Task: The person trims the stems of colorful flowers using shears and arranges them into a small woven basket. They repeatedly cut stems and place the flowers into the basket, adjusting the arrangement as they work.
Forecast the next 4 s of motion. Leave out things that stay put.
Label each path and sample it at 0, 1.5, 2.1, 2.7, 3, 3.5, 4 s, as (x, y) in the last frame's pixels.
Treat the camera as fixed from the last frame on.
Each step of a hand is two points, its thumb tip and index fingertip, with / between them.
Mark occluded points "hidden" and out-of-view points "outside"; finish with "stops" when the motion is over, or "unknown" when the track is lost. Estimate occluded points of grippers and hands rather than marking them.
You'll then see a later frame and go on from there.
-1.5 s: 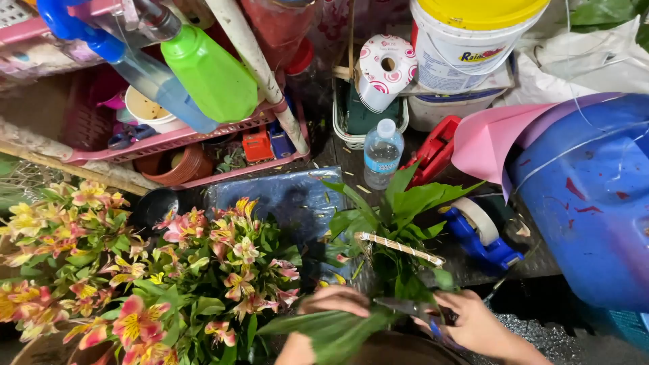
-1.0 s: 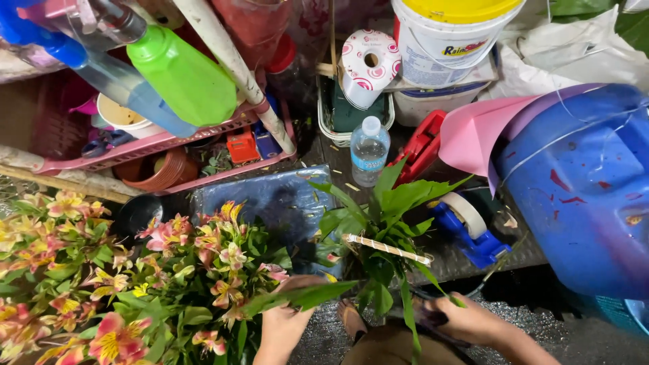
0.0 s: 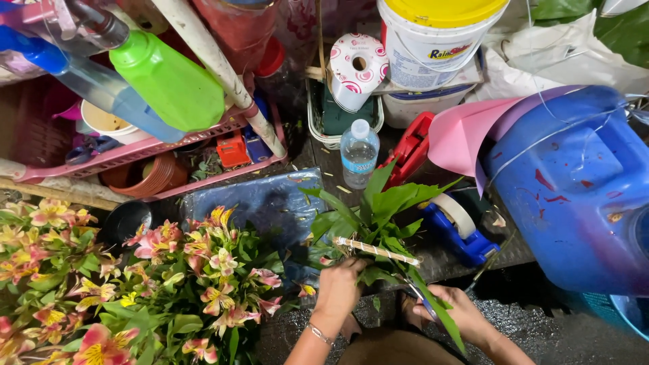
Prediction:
blue-handled shears: (424, 299) (513, 306) (485, 315) (464, 295) (486, 321) (411, 331) (411, 327)
left hand: (337, 285)/(367, 268) (378, 227)/(393, 219) (427, 299)/(448, 258) (438, 273)/(438, 263) (324, 277)/(321, 291) (355, 297)/(348, 296) (317, 303)/(314, 325)
right hand: (412, 310)/(419, 312) (492, 310)/(496, 300) (470, 348)/(496, 316) (450, 311)/(469, 298) (489, 350)/(480, 310) (423, 353)/(380, 332) (407, 351)/(416, 339)

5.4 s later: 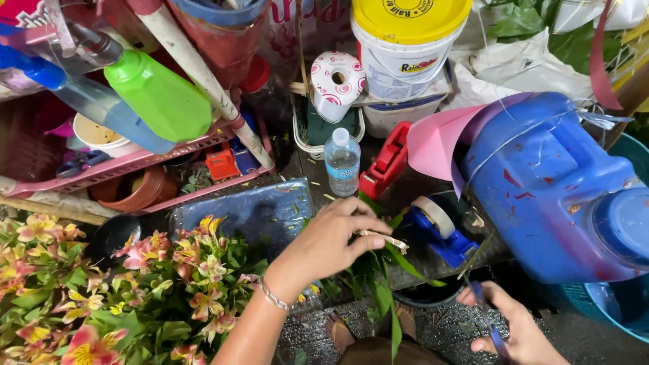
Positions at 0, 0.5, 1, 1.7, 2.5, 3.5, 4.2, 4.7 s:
blue-handled shears: (489, 322) (459, 289) (412, 280) (448, 316) (446, 314) (422, 308) (375, 309) (394, 312)
small woven basket with greenery: (371, 251) (358, 257) stops
left hand: (384, 243)/(390, 234) (409, 294)/(411, 258) (393, 288)/(386, 286) (397, 316)/(360, 338) (321, 328)/(318, 332) (352, 325)/(341, 339) (332, 282)/(334, 283) (322, 289)/(321, 291)
right hand: (471, 343)/(463, 301) (438, 312)/(470, 277) (416, 284)/(422, 282) (457, 353)/(430, 313) (443, 341)/(436, 319) (428, 333)/(430, 325) (379, 323)/(357, 331) (399, 343)/(404, 325)

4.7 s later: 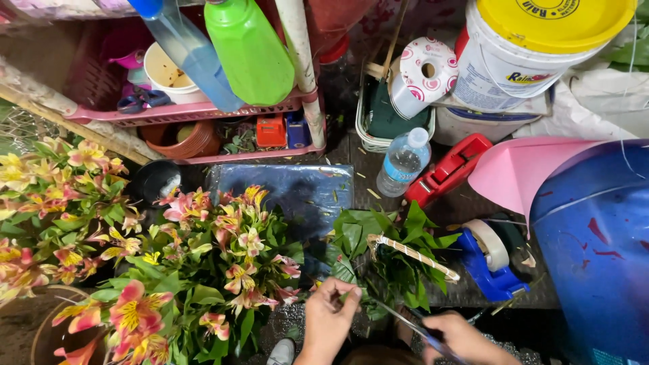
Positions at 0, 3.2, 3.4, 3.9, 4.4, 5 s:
blue-handled shears: (421, 330) (379, 296) (410, 298) (472, 291) (503, 289) (473, 285)
pink and yellow flower stem: (77, 353) outside (34, 181) (287, 98) (408, 204) (407, 269)
left hand: (359, 292)/(358, 293) (105, 243)/(67, 222) (168, 175)/(181, 171) (363, 158)/(359, 135) (384, 217)/(368, 231) (391, 258)/(396, 254)
right hand: (420, 363)/(429, 347) (374, 319)/(380, 319) (410, 325)/(395, 319) (459, 305)/(457, 299) (477, 292)/(487, 299) (453, 294)/(457, 295)

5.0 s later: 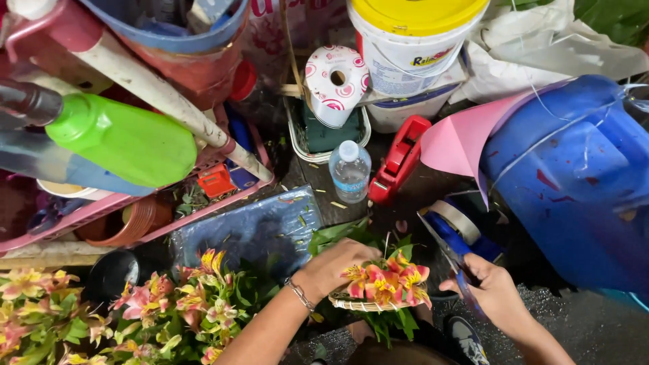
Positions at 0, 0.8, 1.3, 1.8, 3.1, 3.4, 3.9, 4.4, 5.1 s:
blue-handled shears: (458, 269) (451, 272) (496, 262) hidden (297, 362) (305, 358) (342, 330) (365, 334) (497, 311)
flower stem with green buds: hidden hidden hidden hidden (151, 352) outside outside outside (379, 219)
left hand: (371, 273)/(374, 268) (372, 266)/(374, 274) (329, 255)/(348, 244) outside outside outside outside outside/(178, 359) (356, 236)/(356, 240)
right hand: (443, 285)/(447, 283) (432, 289)/(444, 286) (472, 281)/(476, 266) (483, 241)/(471, 222) outside/(296, 363) outside (330, 307)/(325, 335) (365, 362)/(368, 351) (480, 336)/(495, 340)

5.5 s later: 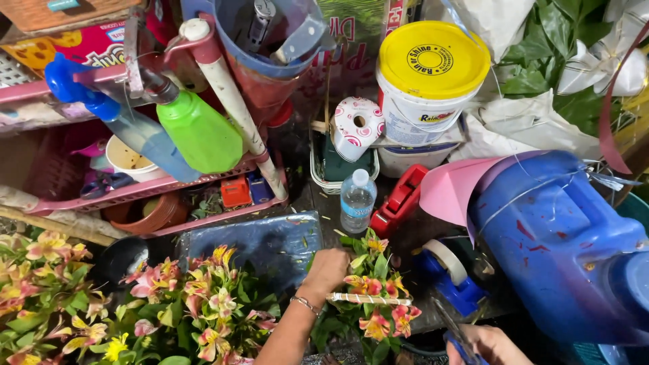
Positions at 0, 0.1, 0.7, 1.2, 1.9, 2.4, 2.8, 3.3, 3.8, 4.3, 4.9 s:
blue-handled shears: (457, 334) (456, 333) (441, 318) (414, 329) outside outside outside (151, 364) outside (259, 355) outside
flower stem with green buds: (369, 249) (373, 256) (364, 270) stops
left hand: (342, 268)/(347, 269) (348, 268)/(354, 268) (337, 267)/(344, 275) (281, 288)/(290, 277) outside outside outside outside outside outside outside

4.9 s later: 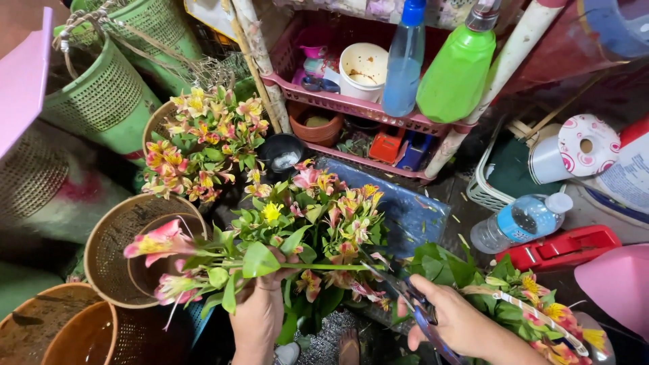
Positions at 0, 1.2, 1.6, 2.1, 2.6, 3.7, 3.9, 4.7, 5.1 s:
blue-handled shears: (418, 304) (617, 345) (611, 364) outside outside outside outside (591, 353) (593, 344)
leafy pink flower stem: (233, 266) hidden (462, 332) (438, 294) (455, 310) (462, 309) (459, 318) (444, 310) (446, 309)
right hand: (401, 334)/(402, 308) (594, 354)/(573, 358) outside outside outside outside outside outside (552, 352)/(567, 330)

